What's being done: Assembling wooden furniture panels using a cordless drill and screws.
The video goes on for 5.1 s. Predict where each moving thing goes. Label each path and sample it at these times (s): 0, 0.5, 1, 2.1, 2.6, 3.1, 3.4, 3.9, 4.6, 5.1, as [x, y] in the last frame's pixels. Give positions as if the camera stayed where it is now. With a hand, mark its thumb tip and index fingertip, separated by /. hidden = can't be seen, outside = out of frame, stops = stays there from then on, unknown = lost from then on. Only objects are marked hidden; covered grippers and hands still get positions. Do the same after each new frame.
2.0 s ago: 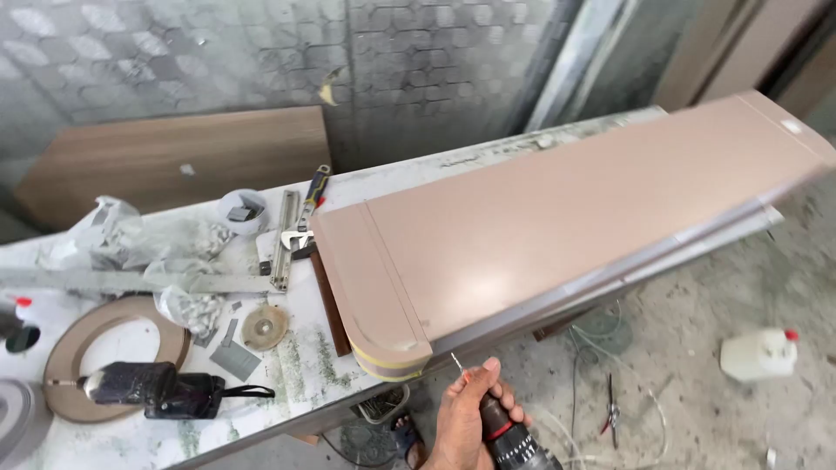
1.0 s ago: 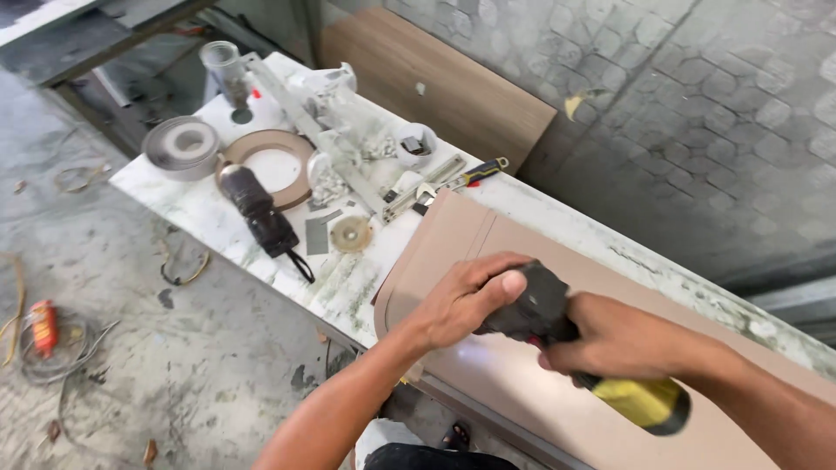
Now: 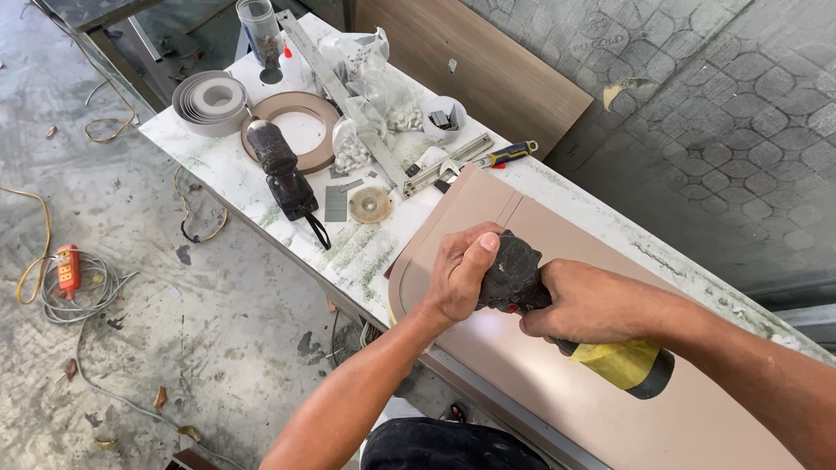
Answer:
cordless drill with yellow battery: [529, 290] [516, 260] [505, 270] [493, 278] [488, 282] [484, 291] stops
long beige panel with rounded corners: [614, 398] [614, 398] [574, 378] [553, 338] [543, 376] [543, 368] [536, 382] [534, 372] [538, 367] [537, 378]
left hand: [490, 236]/[507, 254] [383, 269]/[391, 259] [460, 318]/[455, 302] [440, 311]/[451, 299] [422, 341]/[433, 327] [425, 338]/[430, 322] [435, 343]/[442, 319] [422, 345]/[428, 326] [427, 344]/[431, 329] [432, 348]/[433, 336]
right hand: [522, 326]/[557, 334] [511, 294]/[527, 291] [506, 309]/[517, 298] [499, 317]/[511, 308] [496, 324]/[507, 313] [491, 333]/[509, 324] [497, 328]/[512, 318] [498, 324]/[511, 316] [492, 324]/[507, 313] [495, 327]/[513, 319]

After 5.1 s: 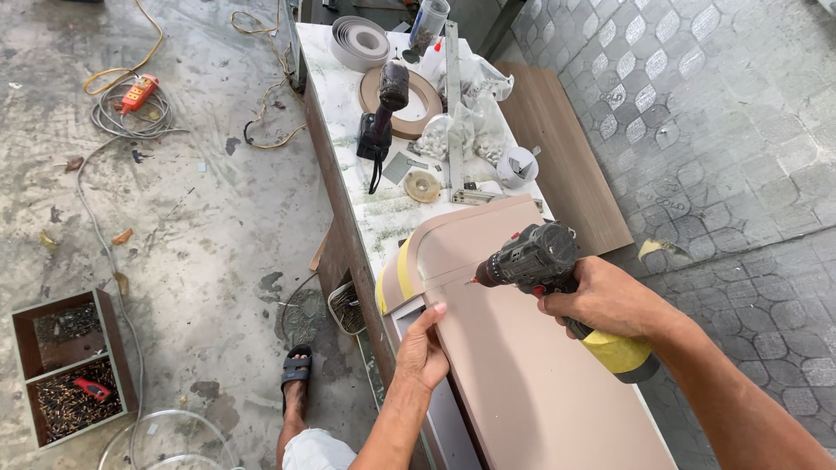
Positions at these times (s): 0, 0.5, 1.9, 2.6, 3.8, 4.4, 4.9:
cordless drill with yellow battery: [547, 269] [556, 269] [572, 289] [571, 292] [585, 300] stops
long beige panel with rounded corners: [538, 363] [542, 367] [558, 412] stops
left hand: [441, 308]/[443, 303] [444, 305]/[451, 299] [489, 291]/[508, 285] [491, 297]/[507, 290] [594, 260]/[598, 272] stops
right hand: [536, 302]/[550, 308] [543, 304]/[555, 310] [569, 313]/[578, 320] [569, 317]/[579, 326] [571, 339]/[585, 348] stops

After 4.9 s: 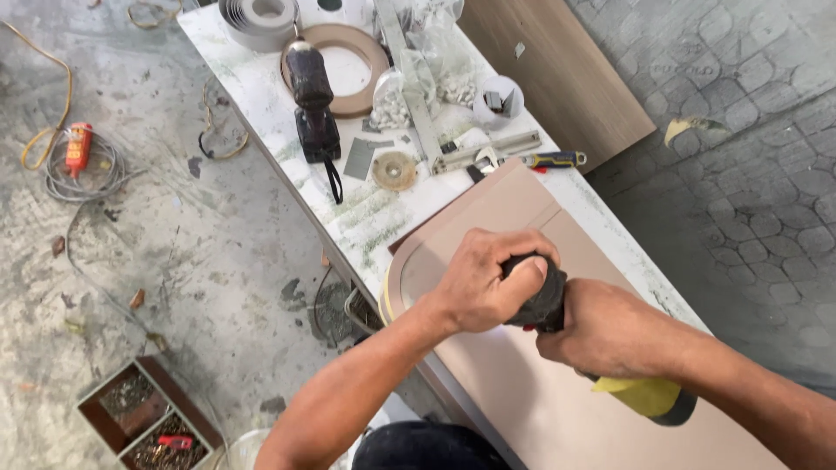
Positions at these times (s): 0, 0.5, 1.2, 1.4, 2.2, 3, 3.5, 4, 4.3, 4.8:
cordless drill with yellow battery: [546, 303] [550, 305] [539, 310] [543, 313] [661, 278] [627, 266] [626, 266] [663, 268] [692, 307] [635, 287]
long beige panel with rounded corners: [562, 392] [562, 392] [562, 392] [562, 392] [562, 392] [562, 392] [562, 392] [562, 392] [593, 432] [595, 435]
left hand: [538, 274]/[550, 271] [538, 265]/[554, 266] [525, 277]/[540, 273] [525, 279]/[543, 274] [667, 226]/[680, 226] [637, 219]/[644, 227] [636, 218]/[642, 226] [546, 235]/[558, 226] [524, 275]/[525, 270] [516, 273]/[524, 269]
right hand: [546, 347]/[571, 350] [558, 352]/[585, 353] [543, 352]/[572, 352] [546, 352]/[569, 351] [640, 328]/[685, 344] [624, 303]/[639, 313] [620, 301]/[644, 318] [660, 306]/[693, 319] [679, 343]/[703, 355] [628, 323]/[643, 334]

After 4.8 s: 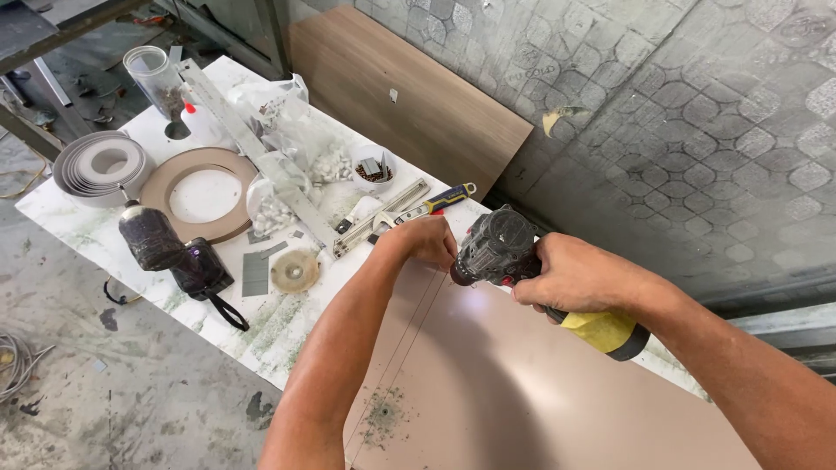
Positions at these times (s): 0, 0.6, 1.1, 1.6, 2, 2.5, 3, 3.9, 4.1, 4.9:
cordless drill with yellow battery: [513, 258] [508, 262] [507, 259] [506, 260] [505, 258] [504, 262] [511, 261] [509, 275] [506, 280] [714, 345]
long beige panel with rounded corners: [549, 398] [548, 399] [546, 402] [542, 404] [538, 403] [537, 407] [542, 419] stops
left hand: [446, 270]/[454, 263] [443, 280]/[454, 273] [443, 282]/[454, 278] [443, 287]/[455, 281] [442, 287]/[453, 280] [442, 291]/[454, 284] [468, 205]/[476, 205] [494, 232]/[507, 241] [491, 237]/[504, 246] [595, 279]/[617, 244]
right hand: [514, 294]/[535, 298] [511, 297]/[534, 303] [509, 294]/[533, 301] [510, 294]/[538, 303] [507, 292]/[534, 299] [507, 294]/[538, 303] [511, 299]/[536, 306] [511, 315]/[536, 323] [506, 316]/[527, 323] [696, 429]/[724, 417]

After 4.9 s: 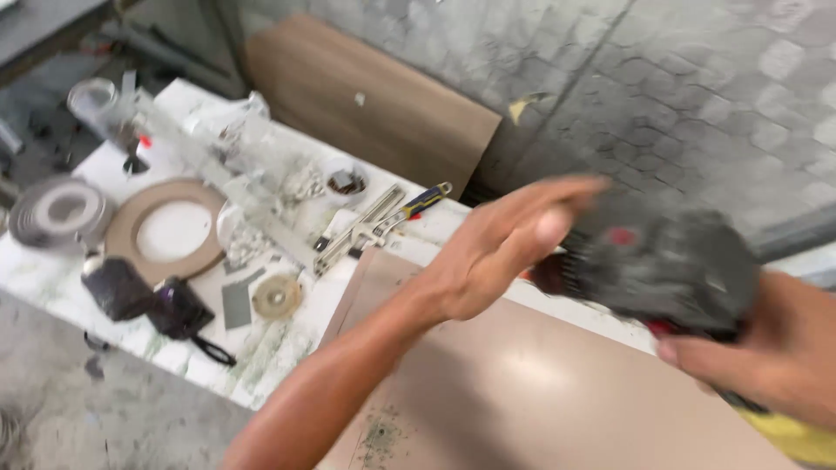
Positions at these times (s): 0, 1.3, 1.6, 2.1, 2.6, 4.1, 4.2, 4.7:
cordless drill with yellow battery: [673, 281] outside outside outside outside outside outside outside
long beige panel with rounded corners: [555, 398] outside outside outside outside outside outside outside
left hand: [548, 239]/[567, 203] outside outside outside outside outside outside outside
right hand: [667, 360]/[690, 344] outside outside outside outside outside outside outside

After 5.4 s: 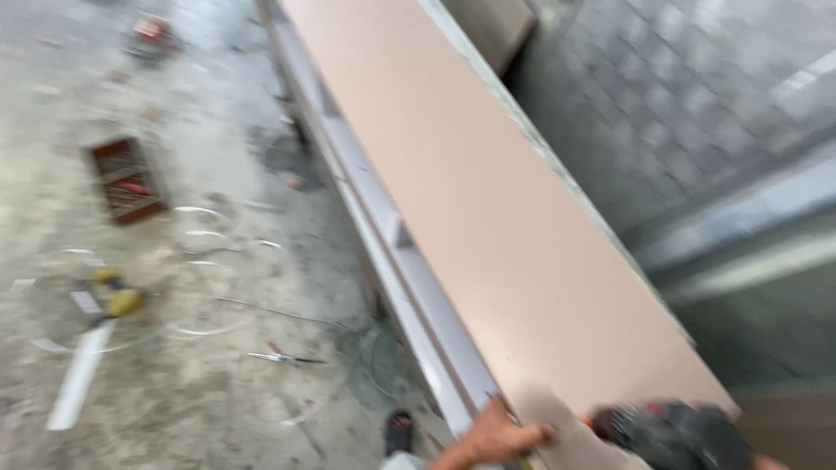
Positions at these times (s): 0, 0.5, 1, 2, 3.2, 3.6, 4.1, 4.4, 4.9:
cordless drill with yellow battery: [686, 439] [676, 436] [673, 434] [682, 439] [761, 463] [752, 320] [767, 315] [802, 322] [769, 310]
long beige panel with rounded corners: [477, 215] [487, 218] [484, 218] [497, 200] [497, 200] [497, 200] [465, 145] [471, 150] [472, 156]
left hand: [546, 427]/[541, 399] [533, 407]/[531, 376] [531, 407]/[531, 382] [681, 404]/[688, 404] [763, 401]/[768, 405] [767, 267]/[766, 288] [635, 280]/[624, 271] [629, 283]/[614, 288] [658, 338]/[624, 290]
right hand: [611, 418]/[610, 404] outside outside outside outside [715, 350]/[732, 367] [750, 341]/[776, 370] [769, 347]/[788, 372] [773, 344]/[771, 336]

